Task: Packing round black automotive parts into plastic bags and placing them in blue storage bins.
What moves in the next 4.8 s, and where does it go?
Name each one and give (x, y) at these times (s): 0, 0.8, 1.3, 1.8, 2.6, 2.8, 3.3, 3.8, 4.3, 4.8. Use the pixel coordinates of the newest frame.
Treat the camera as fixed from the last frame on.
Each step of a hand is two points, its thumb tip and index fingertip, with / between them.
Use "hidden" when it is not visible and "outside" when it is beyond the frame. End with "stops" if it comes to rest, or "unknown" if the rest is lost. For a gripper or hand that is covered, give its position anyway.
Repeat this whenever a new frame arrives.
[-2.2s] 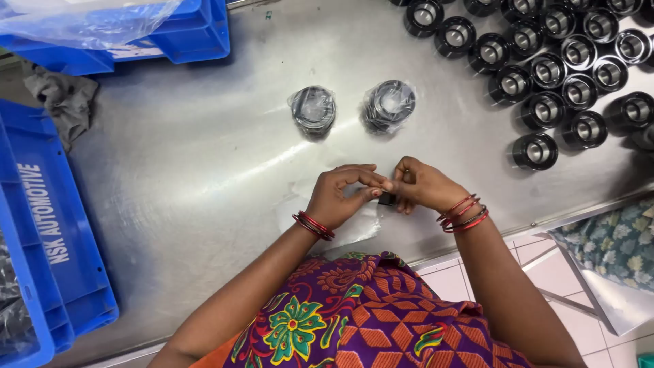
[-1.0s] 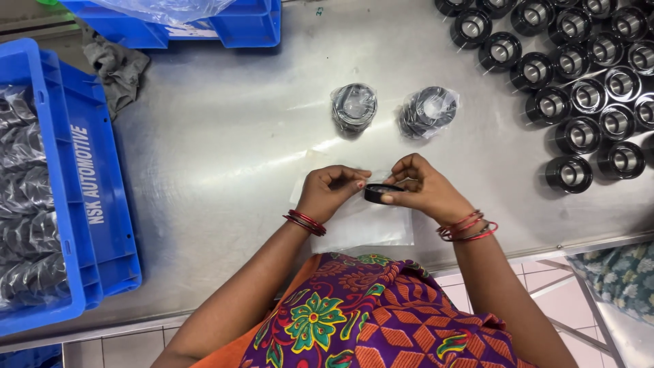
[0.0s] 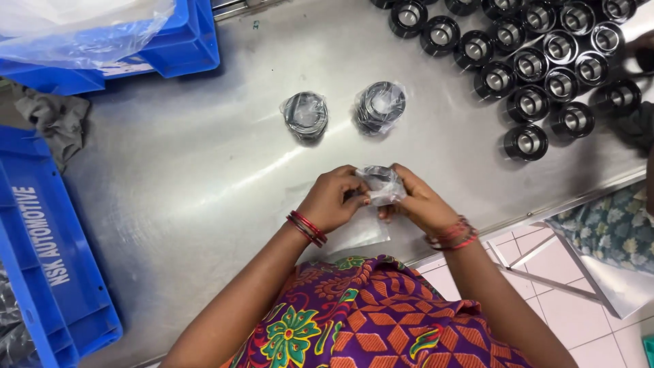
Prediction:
black metal ring: (380, 184) (436, 138) (436, 138) (436, 138) (436, 138) (436, 138) hidden hidden hidden hidden
black metal ring: (525, 142) (521, 142) (402, 205) (385, 202) (385, 191) (418, 168) (439, 138) stops
black metal ring: (528, 104) (528, 104) (528, 104) (528, 104) (528, 104) (528, 104) (520, 107) (436, 196) (361, 193) (344, 187)
left hand: (366, 201)/(366, 195) (375, 193)/(373, 195) (373, 201)/(372, 198) (358, 196)/(356, 191) (365, 199)/(368, 196) (386, 195)/(388, 183) (372, 201)/(368, 198) (369, 200)/(364, 196) (354, 199)/(358, 188) (346, 166)/(345, 169)
right hand: (389, 193)/(379, 185) (495, 147)/(561, 126) (404, 219)/(401, 178) (395, 213)/(392, 178) (396, 197)/(383, 183) (410, 174)/(414, 166) (502, 117)/(538, 89) (430, 216)/(436, 173) (385, 212)/(381, 188) (377, 206)/(392, 145)

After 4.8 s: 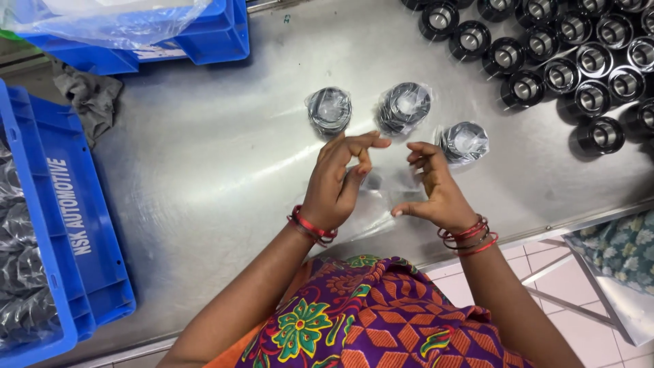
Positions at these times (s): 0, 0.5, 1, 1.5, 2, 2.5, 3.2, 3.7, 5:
stack of bagged black rings: (329, 110) (329, 110) (329, 110) (329, 110) (245, 83) (255, 114) stops
stack of bagged black rings: (404, 107) (404, 107) (407, 102) (345, 75) (290, 52) (285, 82) stops
black metal ring: (366, 181) (404, 176) (460, 139) (417, 151) (327, 81) (327, 106) stops
black metal ring: (522, 89) (522, 89) (522, 89) (522, 89) (522, 89) (522, 89) (460, 178) (449, 187) (394, 174)
left hand: (367, 162)/(365, 165) (386, 200)/(385, 184) (395, 154)/(414, 108) (387, 130)/(402, 118) (303, 95)/(318, 54) (377, 222)/(389, 217) (394, 201)/(392, 193) (386, 186)/(384, 188) (379, 193)/(372, 183)
right hand: (392, 206)/(410, 146) (409, 186)/(403, 173) (465, 163)/(464, 142) (402, 179)/(432, 116) (317, 116)/(339, 52) (510, 114)/(532, 93) (430, 199)/(451, 160) (437, 206)/(442, 169) (412, 174)/(396, 169)

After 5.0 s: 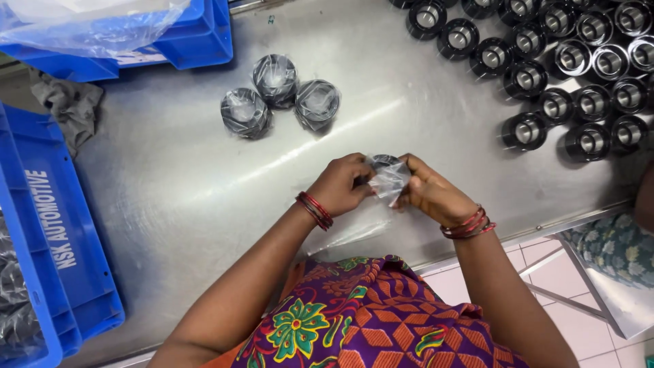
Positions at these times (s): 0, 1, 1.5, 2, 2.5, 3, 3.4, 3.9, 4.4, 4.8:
black metal ring: (386, 176) (389, 140) (389, 140) (389, 140) (389, 140) (389, 140) (389, 140) (389, 140) (389, 140) hidden
black metal ring: (524, 131) (441, 199) (438, 213) (399, 206) (378, 191) (389, 193) (388, 185) (380, 170) (407, 123) (395, 134)
left hand: (375, 195)/(368, 185) (371, 199)/(373, 199) (385, 199)/(383, 200) (387, 199)/(388, 198) (377, 189)/(379, 186) (391, 185)/(388, 186) (378, 196)/(375, 190) (374, 175)/(369, 169) (361, 195)/(363, 185) (386, 216)/(391, 218)
right hand: (406, 176)/(390, 170) (421, 211)/(457, 175) (427, 232)/(459, 181) (410, 208)/(419, 184) (391, 197)/(394, 182) (374, 203)/(375, 172) (408, 183)/(390, 179) (386, 153)/(382, 165) (394, 133)/(419, 122) (442, 161)/(473, 133)

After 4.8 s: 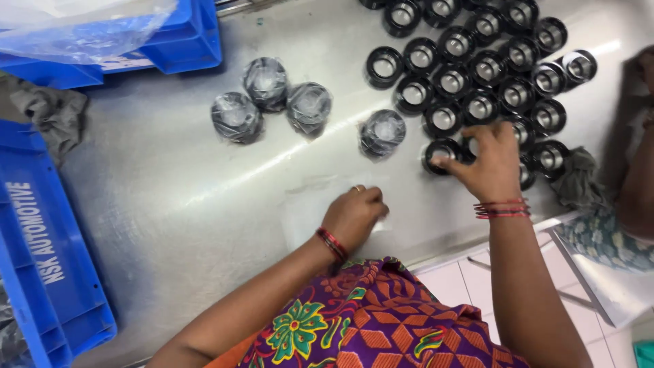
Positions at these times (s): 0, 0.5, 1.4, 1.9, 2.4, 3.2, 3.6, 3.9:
black metal ring: (442, 156) (432, 202) (377, 210) (348, 209) (383, 202) (379, 133) (345, 121) (345, 121)
black metal ring: (414, 94) (414, 94) (414, 94) (414, 94) (414, 94) (414, 94) (400, 98) (403, 106)
left hand: (378, 215)/(383, 217) (380, 200)/(381, 197) (365, 202)/(367, 198) (370, 188)/(364, 191) (368, 212)/(367, 205) (345, 220)/(351, 211) (350, 219)/(357, 211) (371, 203)/(365, 196)
right hand: (432, 159)/(463, 131) (421, 221)/(431, 177) (389, 211)/(394, 193) (385, 220)/(395, 170) (387, 204)/(381, 195) (371, 159)/(397, 98) (388, 126)/(405, 83) (390, 126)/(418, 93)

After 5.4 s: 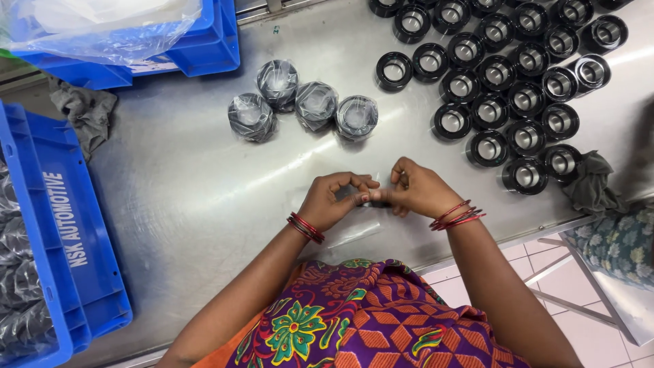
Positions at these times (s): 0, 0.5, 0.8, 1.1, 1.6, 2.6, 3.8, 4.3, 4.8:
black metal ring: (376, 196) (384, 201) (384, 197) (435, 166) (395, 145) stops
black metal ring: (452, 122) (452, 122) (452, 122) (452, 122) (452, 127) (364, 207) (395, 192) (388, 201) (341, 201)
left hand: (368, 201)/(366, 197) (388, 216)/(385, 211) (371, 215)/(369, 205) (359, 192)/(360, 178) (369, 198)/(370, 200) (359, 203)/(360, 200) (368, 225)/(367, 215) (353, 213)/(352, 210) (357, 208)/(355, 205)
right hand: (378, 206)/(398, 188) (370, 207)/(373, 185) (393, 201)/(382, 192) (428, 175)/(431, 168) (444, 162)/(449, 112) (378, 210)/(384, 194) (413, 208)/(419, 195) (410, 213)/(413, 199) (371, 216)/(373, 194)

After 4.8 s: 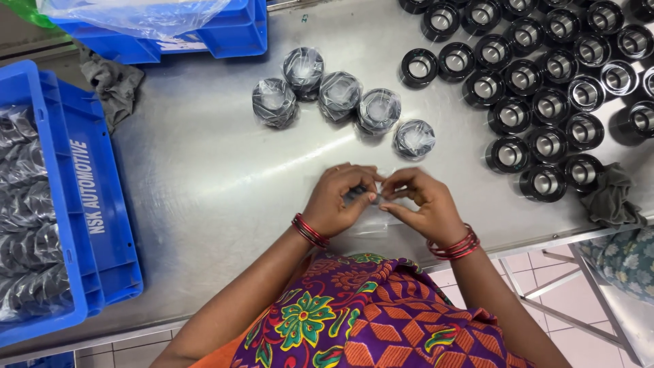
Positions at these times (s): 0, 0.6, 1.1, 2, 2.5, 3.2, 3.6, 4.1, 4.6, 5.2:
black metal ring: (360, 190) (397, 195) (426, 134) (414, 134) stops
black metal ring: (508, 155) (508, 155) (508, 155) (444, 189) (433, 199) (396, 203) (376, 191) (417, 207) (472, 154) (472, 154)
black metal ring: (543, 183) (543, 183) (543, 183) (543, 183) (543, 183) (543, 183) (543, 183) (543, 183) (543, 183) (480, 193)
left hand: (373, 199)/(371, 196) (382, 215)/(386, 210) (378, 192)/(381, 175) (379, 193)/(379, 195) (378, 190)/(377, 189) (379, 198)/(382, 193) (391, 189)/(388, 187) (396, 215)/(397, 211) (395, 195)/(392, 186) (396, 193)/(396, 186)
right hand: (385, 208)/(388, 187) (396, 199)/(402, 183) (434, 148)/(433, 133) (432, 211)/(448, 169) (426, 223)/(432, 180) (403, 215)/(410, 192) (396, 232)/(391, 175) (424, 216)/(406, 195) (465, 192)/(503, 167) (482, 207)/(501, 162)

